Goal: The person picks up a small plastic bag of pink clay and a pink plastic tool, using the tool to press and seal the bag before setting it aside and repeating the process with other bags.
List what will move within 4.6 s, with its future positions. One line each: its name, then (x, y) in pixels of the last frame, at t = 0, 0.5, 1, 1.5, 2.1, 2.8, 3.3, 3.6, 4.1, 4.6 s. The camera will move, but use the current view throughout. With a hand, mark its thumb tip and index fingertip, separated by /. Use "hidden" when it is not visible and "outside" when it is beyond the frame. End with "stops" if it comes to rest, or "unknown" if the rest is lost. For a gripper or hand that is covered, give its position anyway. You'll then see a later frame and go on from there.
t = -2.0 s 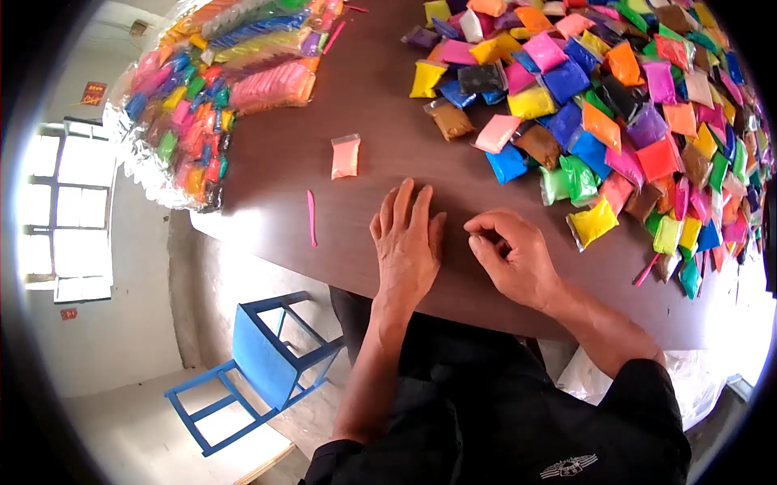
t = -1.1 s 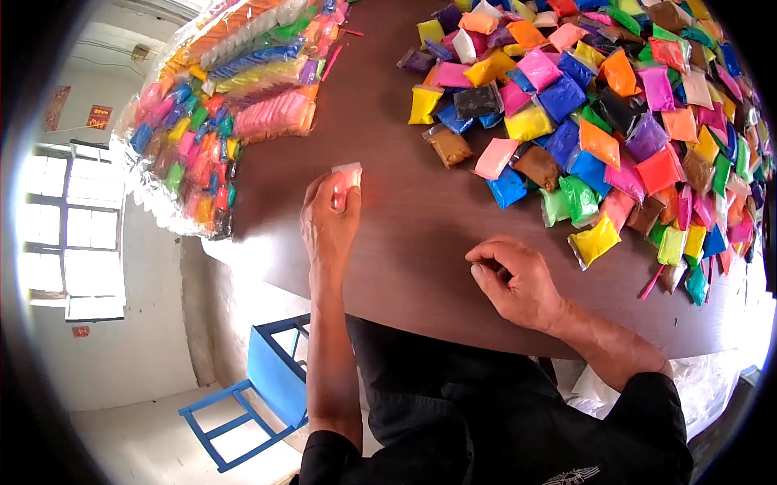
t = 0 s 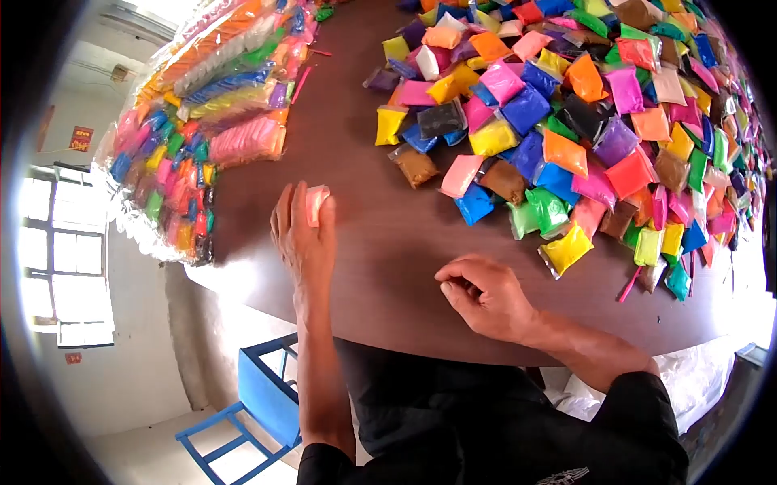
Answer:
small bag of pink clay: (461, 176) (434, 203) (432, 289) (434, 277) (439, 270) (440, 264) (447, 270) (433, 269) (434, 275) (439, 278)
left hand: (332, 198)/(314, 182) (427, 219)/(429, 201) (429, 295)/(425, 287) (423, 284)/(421, 272) (434, 288)/(427, 270) (443, 286)/(440, 278) (450, 292)/(445, 286) (435, 291)/(434, 288) stops
right hand: (447, 286)/(443, 278) (469, 267)/(469, 250) (446, 283)/(447, 276) (446, 285)/(444, 268) (450, 279)/(444, 262) (453, 272)/(448, 259) (453, 271)/(447, 265) (446, 284)/(441, 268) stops

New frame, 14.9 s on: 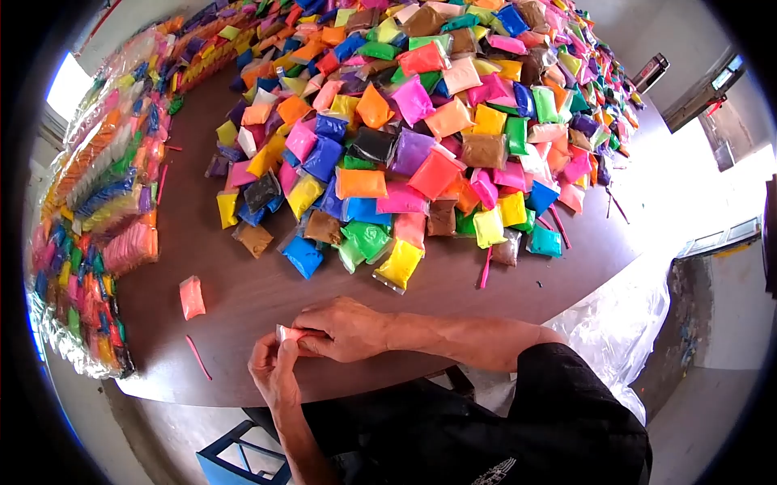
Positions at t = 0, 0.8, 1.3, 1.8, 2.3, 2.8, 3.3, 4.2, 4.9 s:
small bag of pink clay: (291, 336) (302, 356) (301, 363) (303, 359) (302, 364) (299, 366) (294, 363) (266, 347) (269, 349)
left hand: (284, 337)/(283, 332) (291, 355)/(292, 352) (297, 372)/(292, 368) (298, 372)/(292, 365) (292, 372)/(292, 365) (291, 371)/(289, 367) (293, 371)/(289, 370) (267, 359)/(262, 343) (286, 354)/(278, 336)
right hand: (305, 346)/(300, 332) (315, 370)/(311, 357) (313, 367)/(306, 357) (317, 363)/(310, 355) (312, 366)/(308, 357) (309, 371)/(303, 358) (307, 365)/(301, 352) (273, 351)/(271, 342) (275, 346)/(273, 339)

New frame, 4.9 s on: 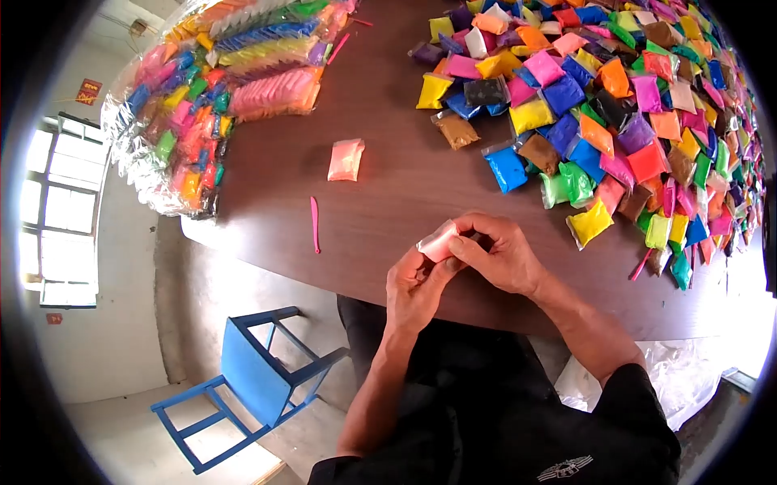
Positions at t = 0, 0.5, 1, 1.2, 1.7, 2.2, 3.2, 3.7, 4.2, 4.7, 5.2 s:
left hand: (458, 257)/(453, 235) (439, 253)/(430, 271) (446, 260)/(442, 255) (449, 256)/(447, 249) (441, 256)/(442, 257) (434, 253)/(437, 254) (448, 257)/(440, 256) (448, 256)/(443, 255) (447, 261)/(443, 253) (440, 256)/(440, 249) (440, 255)/(439, 251)

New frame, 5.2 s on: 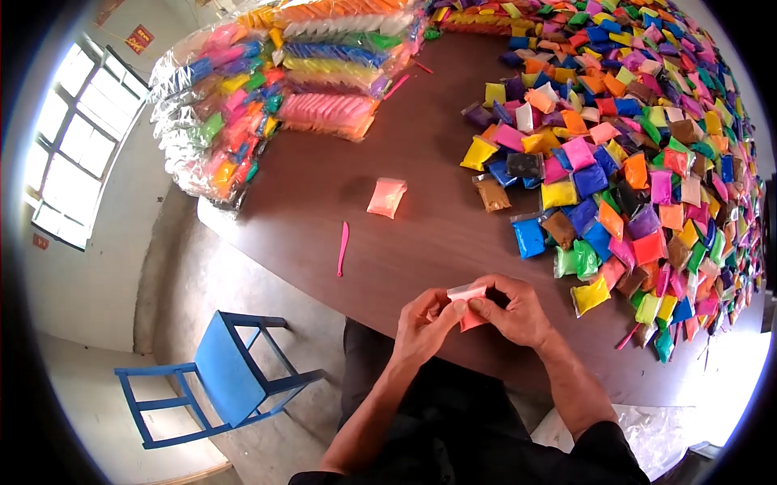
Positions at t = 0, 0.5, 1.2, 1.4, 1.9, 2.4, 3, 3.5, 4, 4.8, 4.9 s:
small bag of pink clay: (469, 303) (466, 300) (469, 309) (465, 307) (463, 301) (466, 303) (463, 294) (460, 296) (457, 291) stops
left hand: (461, 302)/(458, 298) (460, 301)/(458, 298) (465, 303)/(462, 296) (458, 304)/(457, 298) (461, 305)/(458, 295) (463, 302)/(459, 295) (386, 289)/(375, 272) (347, 279)/(340, 256) (341, 276)/(339, 261) stops
right hand: (473, 302)/(469, 289) (472, 300)/(468, 293) (472, 298)/(468, 293) (469, 300)/(466, 295) (472, 296)/(462, 290) (471, 298)/(464, 291) (469, 296)/(473, 280) (468, 326)/(468, 304) (454, 336)/(463, 293) stops

